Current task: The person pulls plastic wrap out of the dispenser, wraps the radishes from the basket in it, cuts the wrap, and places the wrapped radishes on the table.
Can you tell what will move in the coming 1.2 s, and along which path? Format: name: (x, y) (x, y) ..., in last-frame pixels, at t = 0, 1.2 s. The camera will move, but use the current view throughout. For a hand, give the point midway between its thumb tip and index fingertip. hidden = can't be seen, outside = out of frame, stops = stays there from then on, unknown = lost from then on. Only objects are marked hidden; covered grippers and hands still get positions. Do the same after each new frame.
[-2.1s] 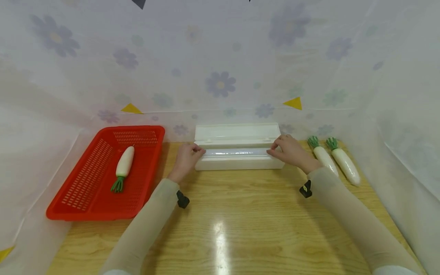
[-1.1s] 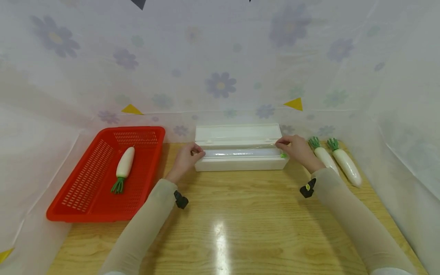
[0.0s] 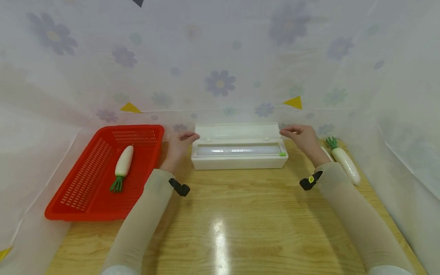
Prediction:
clear plastic wrap sheet: (239, 142) (241, 132)
left hand: (200, 136) (196, 115)
right hand: (283, 132) (292, 110)

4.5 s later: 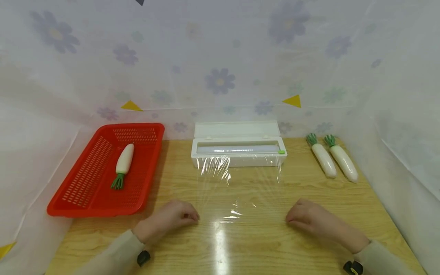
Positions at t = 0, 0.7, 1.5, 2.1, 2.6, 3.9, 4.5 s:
white radish with green leaves: (124, 163) (124, 163) (124, 163) (124, 163) (124, 163) (125, 161) (123, 154)
left hand: (199, 223) (203, 216) (201, 219) (182, 176) (147, 143) (127, 163) (125, 155)
right hand: (290, 224) (283, 215) stops

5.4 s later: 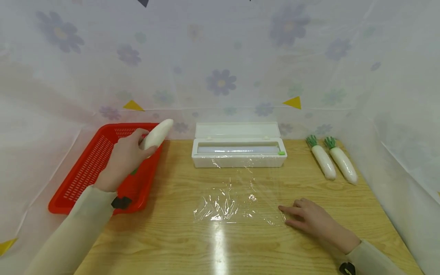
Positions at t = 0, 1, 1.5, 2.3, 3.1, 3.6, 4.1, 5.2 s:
white radish with green leaves: (153, 140) (229, 190) (241, 206) (241, 205) (239, 198) (239, 197) stops
left hand: (156, 143) (228, 191) (240, 205) (237, 204) (233, 198) (232, 196) (229, 194) (218, 222)

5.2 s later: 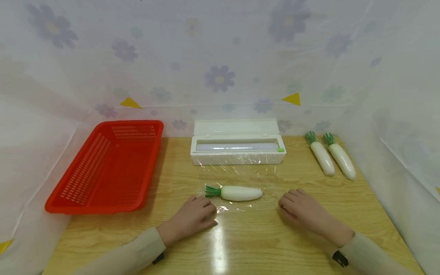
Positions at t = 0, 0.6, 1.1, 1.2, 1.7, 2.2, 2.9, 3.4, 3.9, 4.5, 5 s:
white radish with green leaves: (238, 193) (238, 193) (238, 193) (238, 193) (238, 191) (239, 191) (238, 187) (237, 183) (237, 180) (237, 176) (237, 173)
clear plastic wrap sheet: (241, 183) (241, 180) (241, 179) (241, 179) (241, 178) (242, 178) (239, 176) (239, 174) (239, 172) (238, 169) (238, 167)
left hand: (218, 219) (215, 195) (215, 187) (215, 187) (224, 184) (234, 192) (232, 190) (231, 185) (232, 181) (231, 176) (231, 174)
right hand: (281, 208) (283, 195) (279, 187) (279, 187) (278, 185) (281, 177) (250, 191) (249, 186) (249, 181) (249, 178) (250, 174)

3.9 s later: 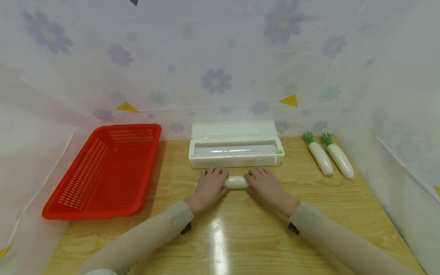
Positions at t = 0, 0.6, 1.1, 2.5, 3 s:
clear plastic wrap sheet: (237, 173) (237, 171) (237, 169) (239, 169) (263, 172)
left hand: (230, 183) (229, 178) (230, 176) (232, 176) (261, 165)
right hand: (247, 183) (248, 180) (249, 176) (270, 154) (275, 152)

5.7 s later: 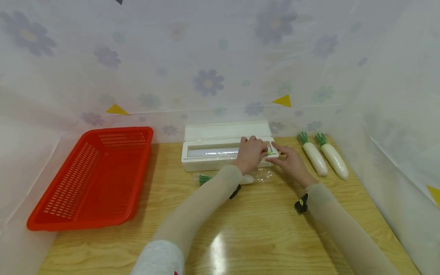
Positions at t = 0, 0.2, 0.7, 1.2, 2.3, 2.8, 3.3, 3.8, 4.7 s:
clear plastic wrap sheet: (252, 174) (252, 174) (252, 174) (252, 174) (252, 174) (252, 174) (252, 174) (229, 180) (228, 179)
green sliding cutter tab: (269, 152) (262, 153) (238, 155) (222, 155) (189, 158) stops
left hand: (270, 153) (263, 154) (240, 156) (224, 157) (190, 159) (187, 159) (189, 155) (223, 178) (223, 179)
right hand: (272, 151) (272, 150) (272, 150) (272, 150) (272, 150) (272, 150) (280, 145) (250, 174) (244, 182)

